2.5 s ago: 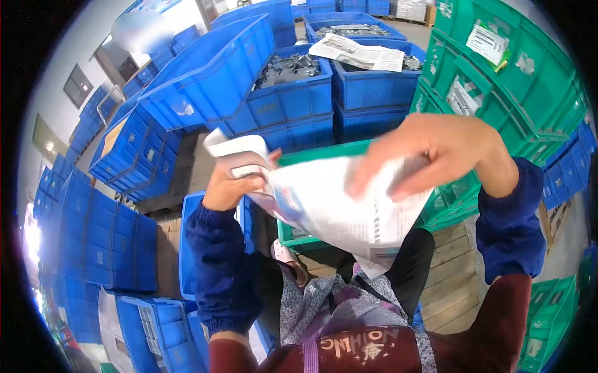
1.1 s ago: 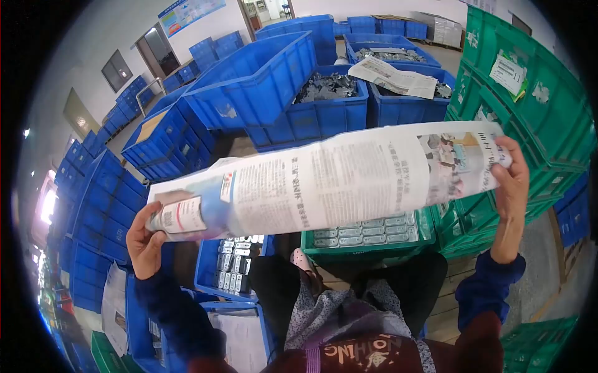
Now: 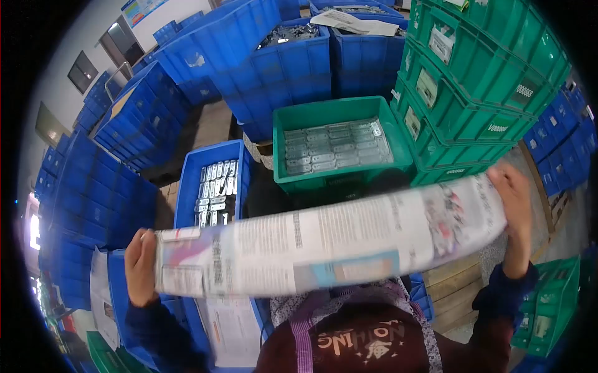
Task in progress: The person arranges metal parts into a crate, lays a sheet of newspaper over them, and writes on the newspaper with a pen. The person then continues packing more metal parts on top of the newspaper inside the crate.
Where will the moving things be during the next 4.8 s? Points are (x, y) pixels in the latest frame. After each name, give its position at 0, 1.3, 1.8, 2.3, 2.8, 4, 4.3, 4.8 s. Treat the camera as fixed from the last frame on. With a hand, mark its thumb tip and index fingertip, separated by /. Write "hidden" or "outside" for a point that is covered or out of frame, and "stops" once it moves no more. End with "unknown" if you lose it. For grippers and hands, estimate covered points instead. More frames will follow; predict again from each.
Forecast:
printed newspaper sheet: (327, 244) (323, 195) (326, 203) (322, 196) (322, 214) (313, 217) (313, 203) (326, 153)
left hand: (152, 230)/(158, 243) (216, 180)/(219, 177) (218, 182)/(217, 179) (215, 185)/(217, 181) (224, 189)/(228, 186) (217, 181)/(219, 182) (201, 190)/(203, 190) (244, 149)/(228, 102)
right hand: (491, 169)/(492, 180) (431, 144)/(429, 152) (406, 150)/(407, 144) (407, 142)/(406, 141) (421, 156)/(421, 158) (250, 184)/(261, 171) (347, 155)/(352, 156) (365, 98)/(367, 94)

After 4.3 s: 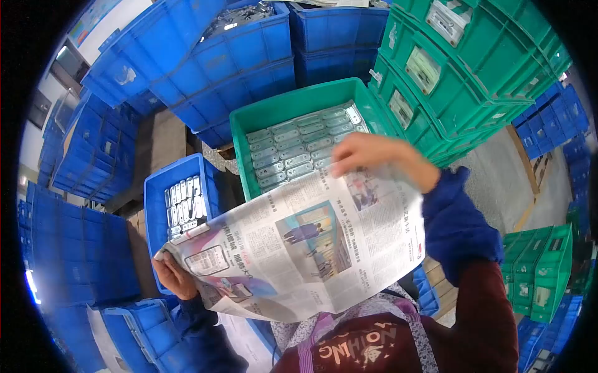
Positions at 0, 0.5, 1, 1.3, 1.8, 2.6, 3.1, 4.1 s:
printed newspaper sheet: (304, 247) (340, 259) (346, 56) outside hidden outside (444, 9) (399, 244)
left hand: (165, 254)/(168, 251) (198, 244)/(146, 175) unknown
right hand: (336, 177)/(341, 173) (398, 140)/(399, 129) (558, 175)/(499, 81) (498, 84)/(489, 58) unknown

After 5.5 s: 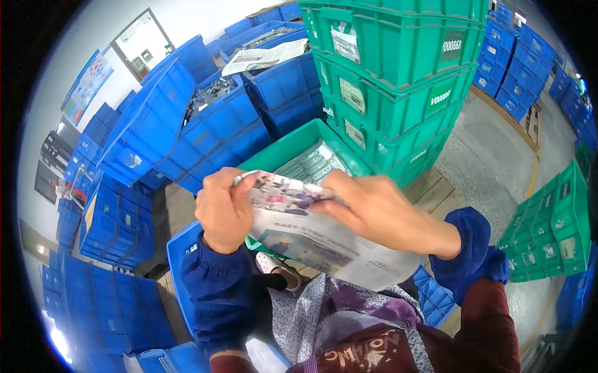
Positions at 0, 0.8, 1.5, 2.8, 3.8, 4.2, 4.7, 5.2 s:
printed newspaper sheet: (322, 233) (311, 231) (317, 191) (305, 211) (310, 200) (309, 201) (300, 198) (296, 196)
left hand: (248, 174)/(237, 174) (286, 177)/(256, 157) (246, 230)/(243, 224) (274, 172)/(272, 170) (279, 168)/(280, 168) (280, 170)/(280, 170) (267, 167)/(269, 174) (256, 186)/(250, 186)
right hand: (323, 214)/(332, 191) (305, 196)/(291, 165) (394, 92)/(396, 96) (336, 160)/(339, 159) (335, 159)/(337, 157) (333, 156)/(335, 155) (322, 143)/(324, 141) (315, 143)/(315, 137)

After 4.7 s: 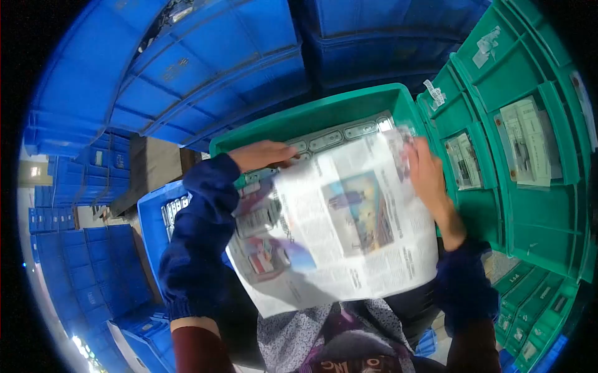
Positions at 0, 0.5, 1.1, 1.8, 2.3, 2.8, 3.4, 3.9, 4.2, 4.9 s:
printed newspaper sheet: (336, 224) (326, 196) (328, 193) (326, 192) (322, 188) stops
silver marker pen: (187, 227) (187, 227) (187, 227) (187, 227) (187, 227) (187, 227) (187, 227) (187, 227) (185, 232) (379, 131)
black pen cap: hidden hidden hidden hidden hidden hidden hidden (191, 235) (198, 241) (248, 283)
left hand: (293, 156)/(292, 157) (265, 159)/(254, 155) (260, 158)/(253, 152) (287, 190)/(267, 161) (312, 218)/(305, 168) (300, 234)/(287, 181) (243, 213)/(234, 187) (191, 241)/(186, 235) (184, 233)/(182, 232) (250, 282)/(247, 282)
right hand: (408, 148)/(411, 144) (385, 123)/(389, 114) (388, 130)/(377, 104) (388, 133)/(380, 115) (348, 184)/(342, 149) (369, 217)/(351, 170) (323, 159)/(319, 140) (175, 335)/(171, 326) (180, 304)/(171, 292) (365, 136)/(352, 137)

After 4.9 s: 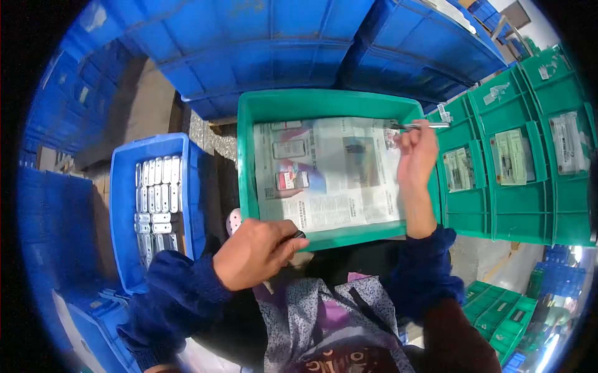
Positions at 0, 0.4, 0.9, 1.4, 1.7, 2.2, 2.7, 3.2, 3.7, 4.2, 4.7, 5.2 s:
silver marker pen: (419, 126) (352, 136) (348, 142) (351, 138) (352, 140) (373, 124) (298, 251) (205, 296) (156, 197) (150, 208) stops
black pen cap: (298, 235) hidden hidden hidden hidden (322, 145) (238, 270) (186, 317) (162, 211) (156, 217) stops
left hand: (303, 233)/(292, 236) (319, 158)/(317, 147) (319, 159)/(315, 152) (320, 157)/(315, 151) (319, 158)/(315, 151) (323, 151)/(323, 146) (253, 270)/(255, 255) (203, 313)/(202, 297) (157, 199)/(156, 202) (173, 251)/(180, 251) (167, 276)/(173, 272) (167, 273)/(174, 267)
right hand: (414, 124)/(402, 123) (345, 132)/(344, 125) (340, 140)/(341, 134) (345, 135)/(344, 132) (344, 136)/(345, 134) (361, 121)/(359, 118) (288, 240)/(283, 241) (208, 282)/(212, 282) (297, 229)/(294, 210) (306, 225)/(303, 218) stops

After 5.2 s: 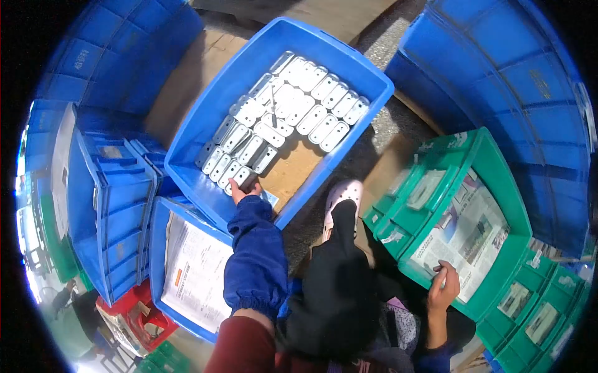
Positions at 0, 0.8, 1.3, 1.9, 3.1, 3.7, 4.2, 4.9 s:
stack of oblong metal plates: (246, 179) (299, 267) (512, 317) (512, 235) (510, 242) (510, 237) stops
oblong metal plate: hidden hidden (513, 338) (424, 243) (411, 246) stops
left hand: (227, 178)/(238, 176) (256, 232)/(279, 191) (523, 291)/(520, 284) (495, 183)/(500, 179) (495, 195)/(499, 194) (491, 188)/(496, 193) (488, 185)/(496, 190) (494, 186)/(495, 191)
right hand: (443, 270)/(442, 263) (378, 335)/(421, 314) (495, 343)/(519, 321) (421, 254)/(425, 241) (422, 237)/(424, 230) (427, 230)/(437, 214) (434, 219)/(443, 204) (447, 199)/(457, 182)

